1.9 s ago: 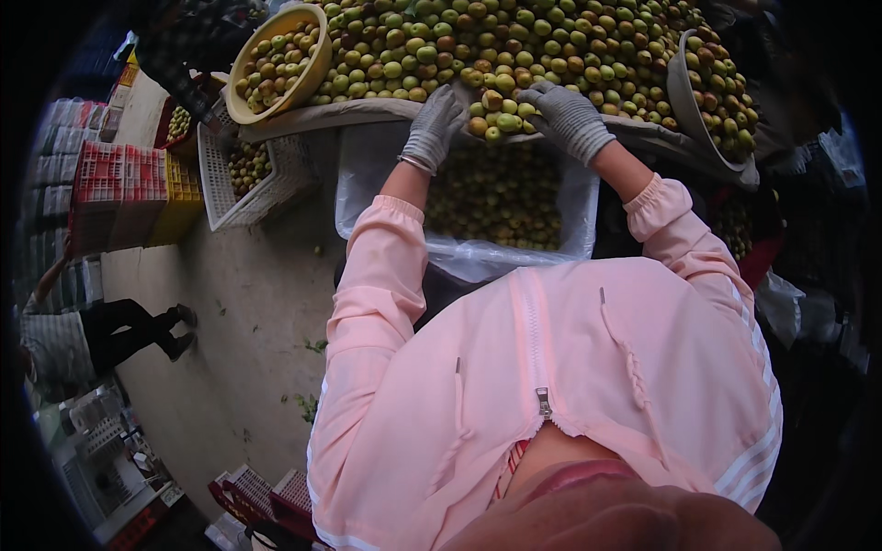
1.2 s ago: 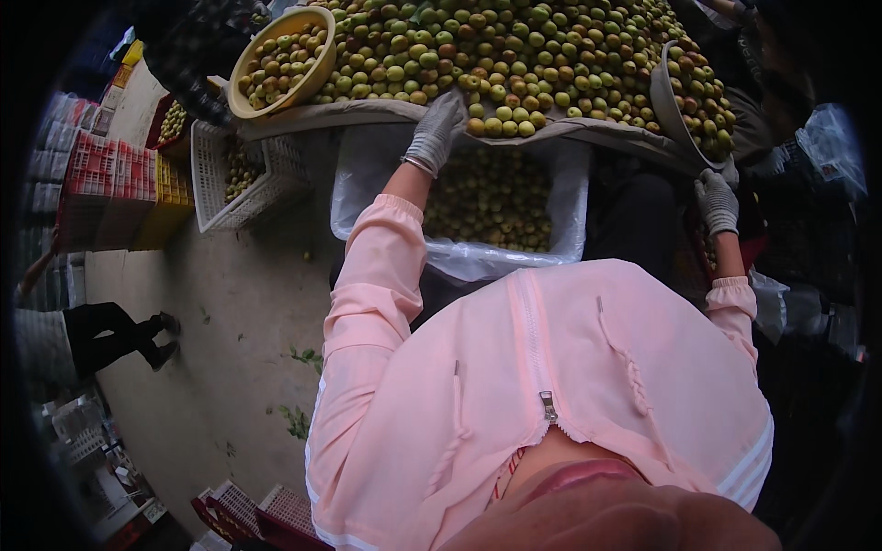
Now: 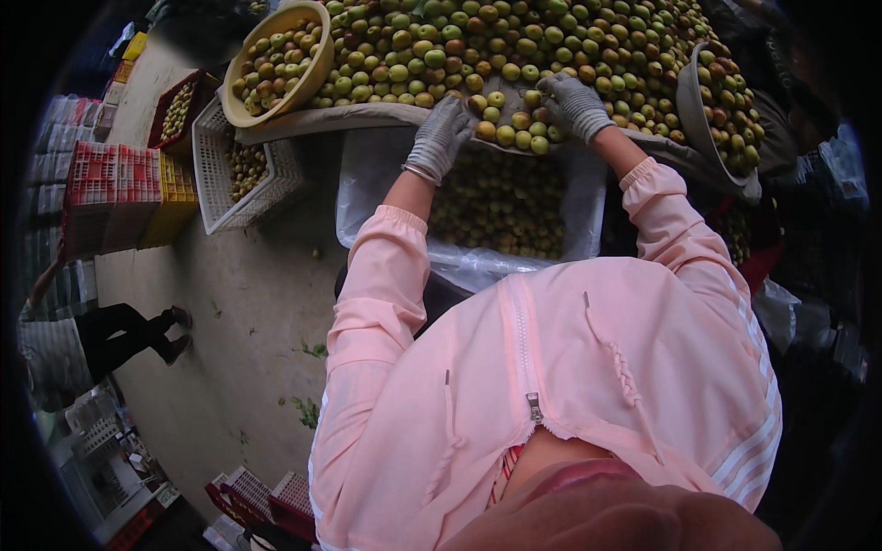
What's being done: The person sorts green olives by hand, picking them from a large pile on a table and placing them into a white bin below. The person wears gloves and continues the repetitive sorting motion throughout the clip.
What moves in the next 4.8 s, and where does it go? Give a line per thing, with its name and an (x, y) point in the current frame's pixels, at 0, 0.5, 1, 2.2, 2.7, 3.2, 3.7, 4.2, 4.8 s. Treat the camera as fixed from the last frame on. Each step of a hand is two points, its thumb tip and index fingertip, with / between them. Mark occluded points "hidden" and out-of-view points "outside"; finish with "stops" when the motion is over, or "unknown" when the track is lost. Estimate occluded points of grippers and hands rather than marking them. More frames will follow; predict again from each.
bunch of green-brown olives: (513, 124) (520, 124) (516, 124) (492, 127) (515, 121) stops
right hand: (549, 98)/(546, 85) (570, 114)/(575, 100) (592, 80)/(596, 71) (516, 141)/(507, 120) (696, 391)/(695, 376) (689, 379)/(690, 366) (616, 303)/(619, 289) (577, 98)/(587, 90) (548, 91)/(552, 77)

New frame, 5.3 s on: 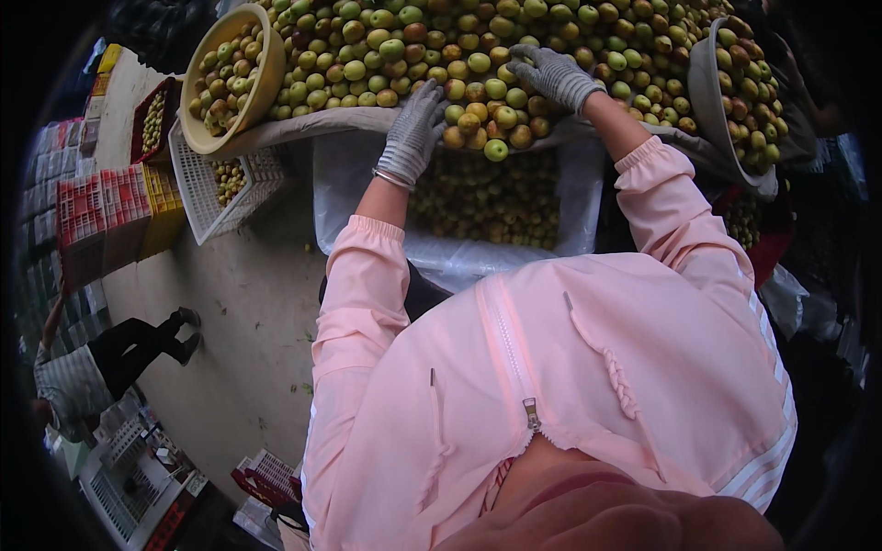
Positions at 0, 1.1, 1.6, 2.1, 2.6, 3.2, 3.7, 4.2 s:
bunch of green-brown olives: (491, 110) (491, 135) (500, 125) (486, 128) (483, 130) (494, 150) hidden hidden
left hand: (438, 96)/(435, 81) (455, 124)/(473, 121) (437, 96)/(442, 84) (464, 111)/(466, 87) (467, 134)/(465, 92) (465, 133)/(468, 98) (431, 100)/(447, 93) (391, 83)/(385, 74)
right hand: (508, 66)/(514, 50) (509, 151)/(502, 146) (554, 94)/(555, 82) (495, 108)/(489, 88) (474, 106)/(477, 86) (478, 122)/(476, 109) (549, 73)/(547, 66) (548, 33)/(561, 11)

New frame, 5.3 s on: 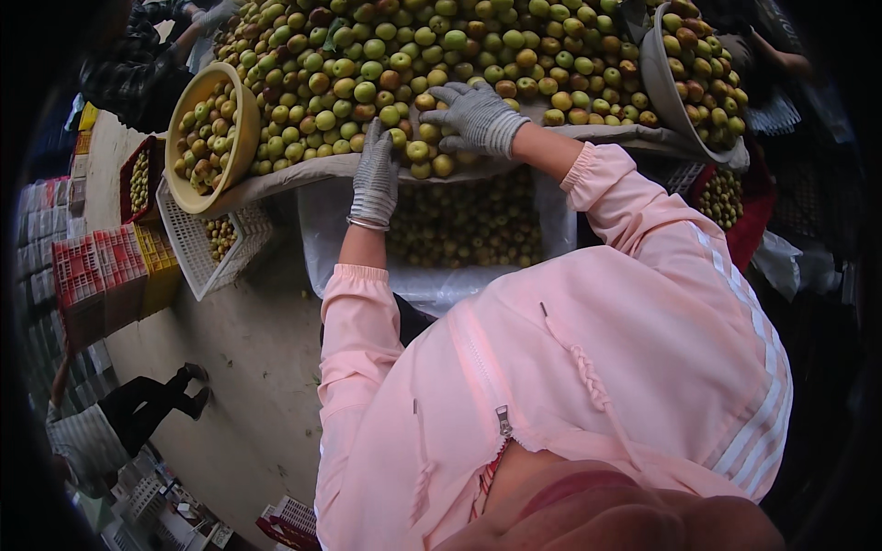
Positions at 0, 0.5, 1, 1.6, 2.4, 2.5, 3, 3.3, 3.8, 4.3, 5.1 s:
bunch of green-brown olives: (425, 143) (445, 145) (446, 143) (446, 143) (446, 143) (446, 143) (455, 144) (458, 143) (446, 140) (444, 145) (433, 151)
left hand: (384, 134)/(380, 118) (381, 134)/(377, 120) (388, 141)/(376, 123) (380, 138)/(376, 124) (381, 127)/(382, 116) (392, 128)/(394, 115) (446, 170)/(423, 129) (428, 163)/(402, 129) (382, 142)/(374, 123) (400, 146)/(386, 122) (402, 157)/(391, 129)
right hand: (446, 141)/(431, 114) (513, 135)/(497, 109) (502, 56)/(494, 41) (451, 38)/(440, 30) (708, 176)/(708, 147) (599, 145)/(595, 113) (461, 99)/(446, 82) (421, 87)/(398, 79) (487, 88)/(470, 74) (448, 99)/(442, 87) (459, 159)/(451, 143)

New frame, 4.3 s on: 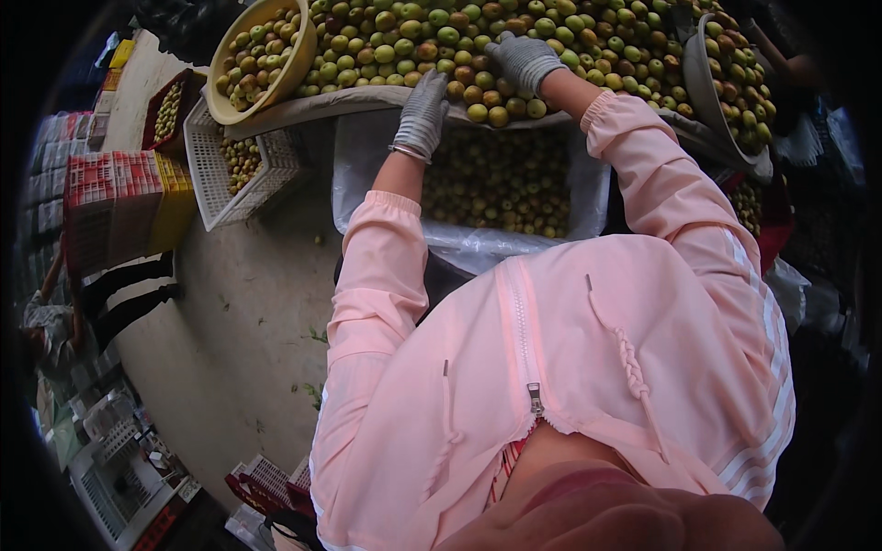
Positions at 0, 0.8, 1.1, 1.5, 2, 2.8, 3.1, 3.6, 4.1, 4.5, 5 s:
bunch of yellow-green olives: hidden hidden hidden hidden hidden (535, 88) (539, 89) (516, 98) (521, 97) (513, 100) (509, 106)
left hand: (449, 94)/(438, 72) (448, 106)/(442, 78) (451, 103)/(445, 76) (459, 102)/(449, 72) (464, 111)/(466, 80) (465, 82)/(474, 84) (468, 79)/(474, 80) (468, 83)/(474, 83) (468, 81)/(475, 79) (471, 78)/(474, 75) (477, 74)/(473, 67)
right hand: (503, 59)/(498, 48) (506, 112)/(500, 97) (494, 72)/(479, 54) (489, 73)/(473, 58) (509, 88)/(491, 78) (544, 69)/(539, 60) (547, 51)/(546, 39) (521, 65)/(515, 62) (551, 66)/(546, 56) (517, 60)/(512, 47) (495, 65)/(488, 56)

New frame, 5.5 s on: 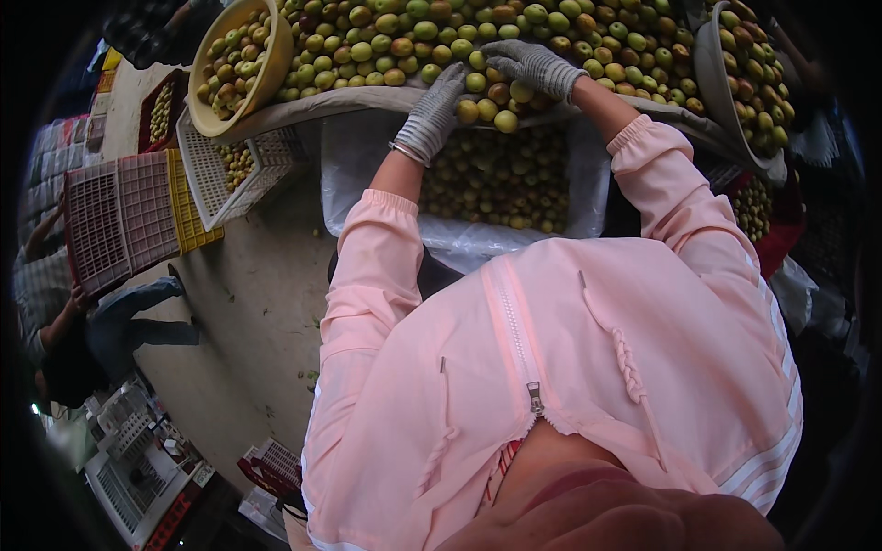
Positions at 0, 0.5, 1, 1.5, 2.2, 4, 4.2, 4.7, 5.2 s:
bunch of yellow-green olives: (493, 101) (502, 106) (519, 100) (512, 122) hidden hidden hidden hidden hidden
left hand: (457, 102)/(469, 68) (467, 82)/(478, 74) (467, 83)/(480, 79) (478, 91)/(488, 82) (443, 73)/(457, 70) (454, 94)/(443, 70) (430, 77)/(436, 69) stops
right hand: (487, 62)/(480, 50) (485, 71)/(475, 70) (539, 70)/(523, 62) (525, 86)/(503, 80) (578, 17)/(579, 3) (517, 108)/(491, 88) (524, 103)/(510, 89) (532, 76)/(533, 67) (525, 83)/(514, 69)

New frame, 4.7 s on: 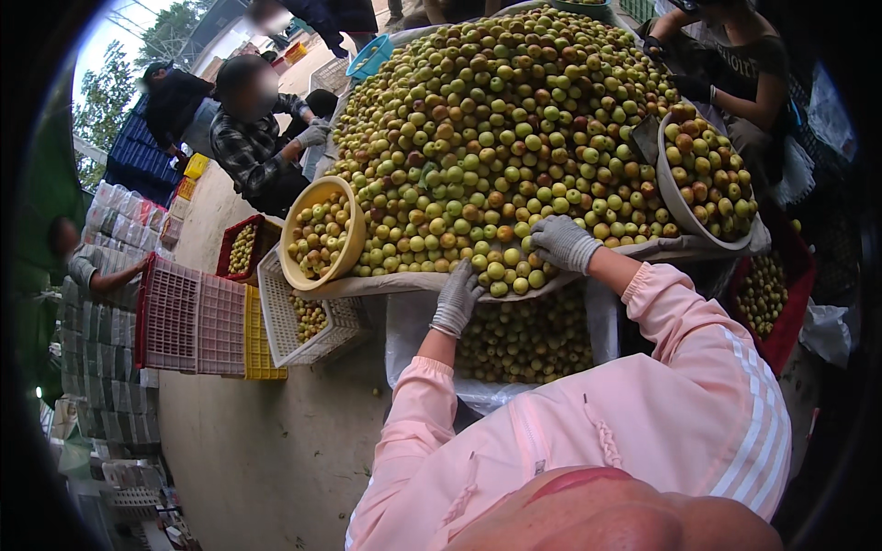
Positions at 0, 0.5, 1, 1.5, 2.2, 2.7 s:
right hand: (540, 253)/(540, 245) (536, 260)/(527, 250) (538, 261)/(529, 249) (540, 244)/(533, 232) (553, 246)/(554, 239) (545, 234)/(546, 223)

